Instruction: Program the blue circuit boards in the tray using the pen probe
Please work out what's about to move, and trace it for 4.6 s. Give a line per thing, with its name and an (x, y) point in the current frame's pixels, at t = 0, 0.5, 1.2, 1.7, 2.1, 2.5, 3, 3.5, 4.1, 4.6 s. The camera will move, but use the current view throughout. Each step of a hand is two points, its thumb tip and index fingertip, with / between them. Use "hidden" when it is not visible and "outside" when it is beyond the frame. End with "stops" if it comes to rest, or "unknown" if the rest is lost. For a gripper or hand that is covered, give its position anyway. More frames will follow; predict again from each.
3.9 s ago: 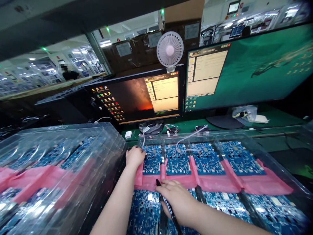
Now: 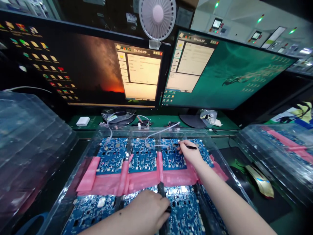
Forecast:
black marker pen: (187, 146) (191, 145) (183, 172) (178, 184) (151, 172) (154, 175) stops
black pen cap: (168, 209) (171, 206) (153, 182) (155, 193) (141, 176) hidden hidden hidden hidden hidden
white ribbon programming cable: (156, 134) (156, 134) (156, 134) (156, 134) (154, 134) (154, 134) (162, 136) (178, 144) stops
left hand: (167, 216)/(164, 214) (169, 211)/(170, 207) (157, 184)/(160, 179) (161, 194)/(162, 194) (149, 177)/(152, 173) (153, 179)/(155, 176) (156, 179)/(157, 176) stops
right hand: (181, 143)/(178, 145) (183, 141)/(179, 143) (175, 164)/(170, 171) (169, 173)/(157, 175) (173, 153)/(171, 148) (168, 148)/(168, 149) (179, 140)/(179, 142) (194, 144)/(197, 148) (194, 146)/(197, 150) (196, 149)/(196, 148)

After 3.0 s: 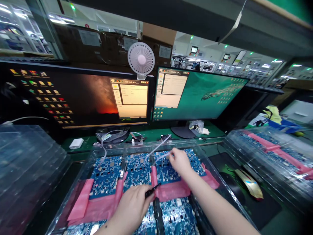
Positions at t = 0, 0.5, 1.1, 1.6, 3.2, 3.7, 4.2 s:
black marker pen: (152, 191) (150, 191) (151, 192) (151, 191) (159, 226) (158, 201) (158, 181)
white ribbon programming cable: (156, 150) (172, 157) (170, 157) (170, 157) (169, 159) stops
left hand: (151, 194)/(152, 191) (151, 194)/(151, 191) (151, 194)/(151, 191) (151, 195)/(151, 192) outside/(165, 234) outside (108, 204)/(111, 203)
right hand: (172, 153)/(172, 154) (186, 155)/(190, 159) (186, 156)/(190, 160) (188, 160)/(188, 159) (173, 234)/(168, 223) unknown

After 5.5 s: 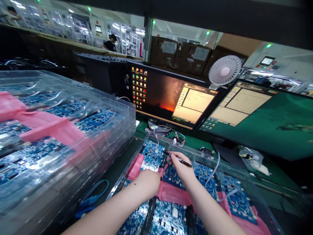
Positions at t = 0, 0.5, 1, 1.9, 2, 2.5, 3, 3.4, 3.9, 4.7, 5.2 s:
black marker pen: (179, 160) (199, 177) (194, 184) (164, 198) (163, 198) (162, 198) (177, 211) outside outside (197, 208) (198, 208)
black pen cap: hidden (170, 169) (176, 181) (158, 172) (158, 171) (158, 171) (169, 183) (225, 208) (235, 202) (189, 179) (190, 179)
white programming cable: (157, 142) (157, 142) (157, 142) (155, 139) (155, 137) (155, 136) (176, 145) stops
left hand: (153, 184)/(158, 182) (170, 172)/(170, 169) (175, 186)/(176, 184) (151, 148)/(148, 149) (152, 147)/(148, 148) (152, 146)/(147, 147) (175, 156)/(172, 158) (175, 155)/(172, 158) (176, 158)/(173, 159) (175, 156)/(170, 156) (176, 155)/(171, 156)
right hand: (171, 154)/(169, 154) (199, 169)/(191, 172) (190, 172)/(181, 173) (158, 196)/(155, 177) (157, 196)/(155, 177) (157, 194)/(155, 175) (172, 208)/(168, 195) outside/(223, 217) (242, 227)/(235, 208) (193, 202)/(186, 183) (195, 204)/(187, 185)

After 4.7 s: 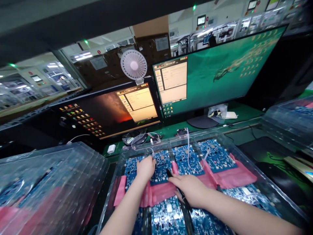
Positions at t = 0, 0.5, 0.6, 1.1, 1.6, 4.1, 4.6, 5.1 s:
black marker pen: (183, 196) (184, 196) (183, 194) (184, 194) (184, 193) (220, 203) (248, 185) (271, 172)
black pen cap: (169, 174) (170, 173) (170, 172) (170, 172) (170, 172) (201, 196) hidden hidden
black computer mouse: (277, 176) (277, 176) (277, 176) (277, 176) (277, 176) (277, 176) (277, 176) (267, 173)
left hand: (154, 159)/(151, 162) (154, 158)/(152, 161) (153, 158)/(151, 161) (155, 158)/(153, 162) (155, 158)/(153, 162) (203, 209)/(200, 189) (200, 210)/(205, 200) (201, 210)/(206, 204)

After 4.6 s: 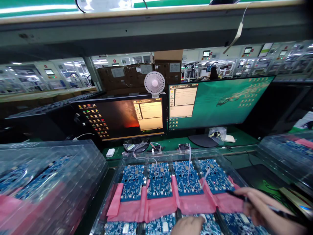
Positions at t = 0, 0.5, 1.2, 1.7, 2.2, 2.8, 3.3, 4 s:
black marker pen: (249, 211) (270, 200) (270, 200) (274, 206) (234, 229) outside (227, 166) (224, 166)
black pen cap: hidden hidden hidden hidden (208, 230) outside (201, 226) (201, 219)
black computer mouse: (270, 194) (266, 198) (267, 199) (265, 194) (278, 204) stops

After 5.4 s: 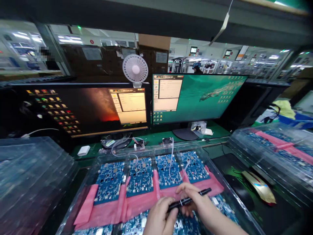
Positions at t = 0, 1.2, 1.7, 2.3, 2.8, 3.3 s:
black marker pen: (191, 198) hidden hidden (168, 205) stops
white ribbon programming cable: (171, 161) (171, 161) (170, 159) (175, 167) (179, 175) (178, 174)
right hand: (184, 189)/(178, 196) (189, 163)/(188, 160) (189, 159)/(189, 161) (207, 171)/(209, 176) (216, 204)/(218, 210) (214, 206)/(216, 212)

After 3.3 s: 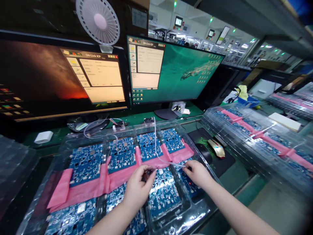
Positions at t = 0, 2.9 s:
black marker pen: (148, 173) (151, 191)
white ribbon programming cable: (156, 149) (149, 149)
left hand: (154, 172)/(152, 171) (142, 199)/(137, 196)

